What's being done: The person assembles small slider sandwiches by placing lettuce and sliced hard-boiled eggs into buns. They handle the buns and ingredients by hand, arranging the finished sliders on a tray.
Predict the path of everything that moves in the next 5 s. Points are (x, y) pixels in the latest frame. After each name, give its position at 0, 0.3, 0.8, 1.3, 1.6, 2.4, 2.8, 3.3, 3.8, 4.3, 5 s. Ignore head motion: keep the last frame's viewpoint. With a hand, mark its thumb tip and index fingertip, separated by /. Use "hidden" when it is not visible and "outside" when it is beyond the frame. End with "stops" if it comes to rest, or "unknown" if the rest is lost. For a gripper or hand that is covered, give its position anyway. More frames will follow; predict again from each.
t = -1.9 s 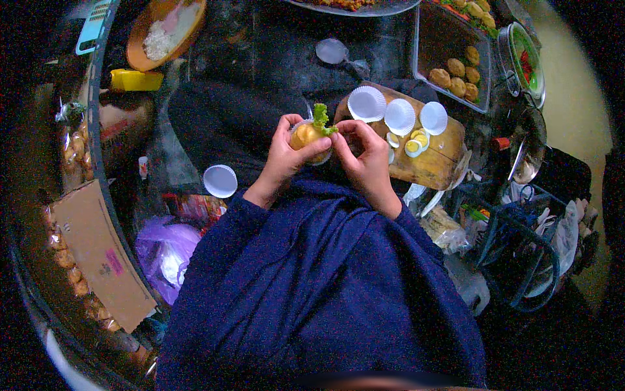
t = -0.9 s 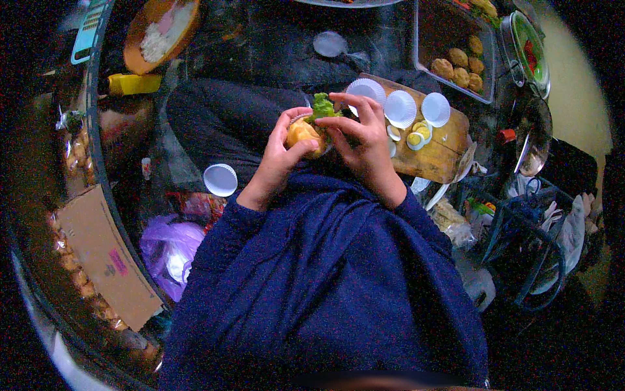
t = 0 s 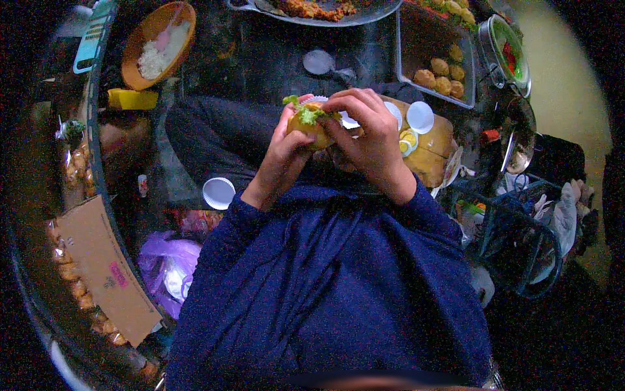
slider bun with lettuce and filling: (311, 127) (311, 98) (299, 91) (304, 96) (306, 100) (315, 100) (315, 94) (325, 98) (325, 103) (324, 116) (322, 140)
left hand: (310, 131)/(311, 96) (306, 109)/(310, 74) (308, 104)/(301, 59) (308, 120)/(298, 60) (306, 120)/(303, 58) (312, 117)/(314, 61) (315, 108)/(313, 64) (322, 106)/(321, 70) (319, 107)/(320, 77) (321, 118)/(322, 90) (318, 147)/(318, 116)
right hand: (329, 117)/(330, 105) (330, 78)/(327, 66) (316, 72)/(312, 56) (318, 75)/(319, 57) (324, 80)/(319, 66) (333, 83)/(331, 72) (334, 71)/(334, 53) (344, 77)/(345, 67) (337, 94)/(326, 63) (337, 111)/(337, 77) (407, 148)/(414, 137)

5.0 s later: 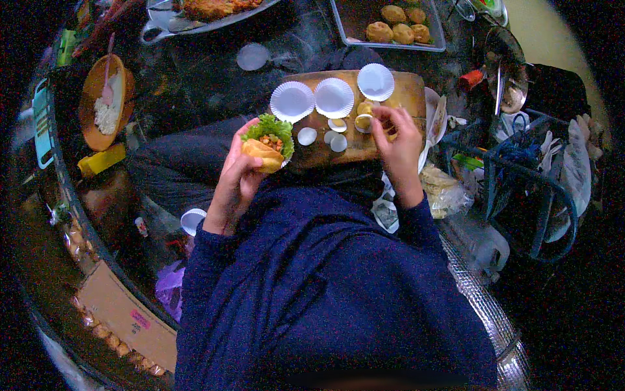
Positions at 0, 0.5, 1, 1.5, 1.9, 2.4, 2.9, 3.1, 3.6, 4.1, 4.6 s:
slider bun with lettuce and filling: (267, 147) (269, 154) (266, 160) (263, 167) (263, 172) (263, 172) (267, 160) (272, 137) (302, 59) outside outside
hard-boiled egg slice: (363, 122) (364, 122) (361, 126) (355, 125) (276, 168) hidden hidden hidden hidden hidden hidden
left hand: (260, 159)/(258, 120) (261, 172)/(259, 123) (257, 184)/(255, 123) (257, 196)/(251, 125) (264, 199)/(255, 128) (271, 182)/(254, 132) (271, 162)/(253, 123) (269, 136)/(258, 100) (287, 58)/(277, 35) (243, 33)/(239, 17) (128, 136)/(125, 126)
right hand: (370, 121)/(376, 106) (363, 128)/(374, 115) (360, 130)/(371, 119) (352, 133)/(363, 114) (284, 174)/(276, 155) (288, 163)/(277, 150) (280, 173)/(282, 118) (284, 156)/(288, 107) (291, 78)/(301, 34) outside outside

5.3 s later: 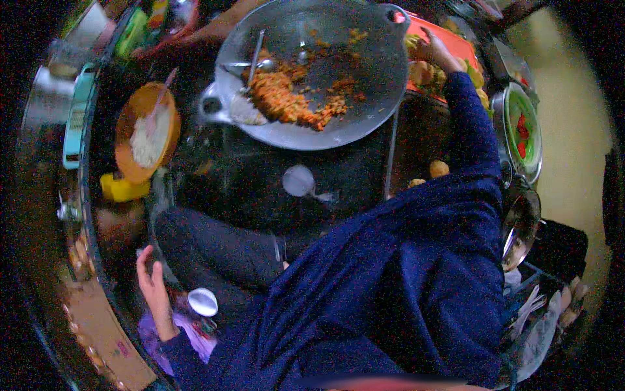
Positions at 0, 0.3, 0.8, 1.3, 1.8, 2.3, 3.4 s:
slider bun with lettuce and filling: (438, 169) (438, 169) (438, 169) (438, 169) (438, 169) (435, 161) (305, 263)
white fluted paper liner: (320, 262) (320, 262) (320, 262) (327, 248) (286, 290) (271, 271) (285, 265)
stack of white paper liners: (203, 302) (203, 302) (218, 312) (252, 302) stops
left hand: (158, 263)/(147, 248) (197, 285)/(179, 272) (213, 301)/(208, 296) (192, 288)/(178, 274) (281, 289)/(294, 275) (269, 267)/(280, 254) (270, 261)/(290, 245)
right hand: (413, 38)/(415, 26) (427, 72)/(424, 58) (254, 315)/(245, 310) (341, 242)/(337, 231) (322, 271)/(322, 258) (433, 161)/(444, 151) (299, 298)/(292, 264)

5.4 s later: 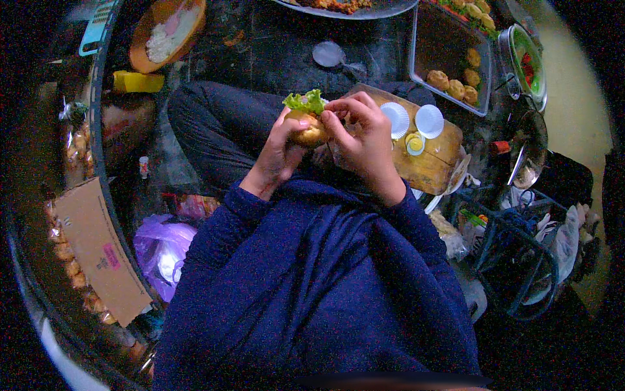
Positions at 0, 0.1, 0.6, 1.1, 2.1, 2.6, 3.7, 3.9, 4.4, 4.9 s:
slider bun with lettuce and filling: (308, 125) (304, 128) (268, 146) (274, 144) (281, 139) (294, 135) (300, 134) stops
left hand: (303, 117)/(313, 105) (299, 113)/(314, 99) (286, 120)/(303, 101) (289, 117)/(307, 97) (289, 104)/(310, 88) (298, 110)/(318, 90) (305, 107)/(322, 94) (302, 104)/(321, 90) (303, 105)/(322, 89) (303, 103)/(324, 94)
right hand: (327, 115)/(332, 109) (329, 117)/(331, 109) (307, 136)/(306, 128) (316, 110)/(314, 98) (318, 114)/(313, 103) (331, 100)/(334, 92) (329, 106)/(339, 97) (329, 105)/(332, 91) (321, 108)/(315, 93) (328, 96)/(320, 76)

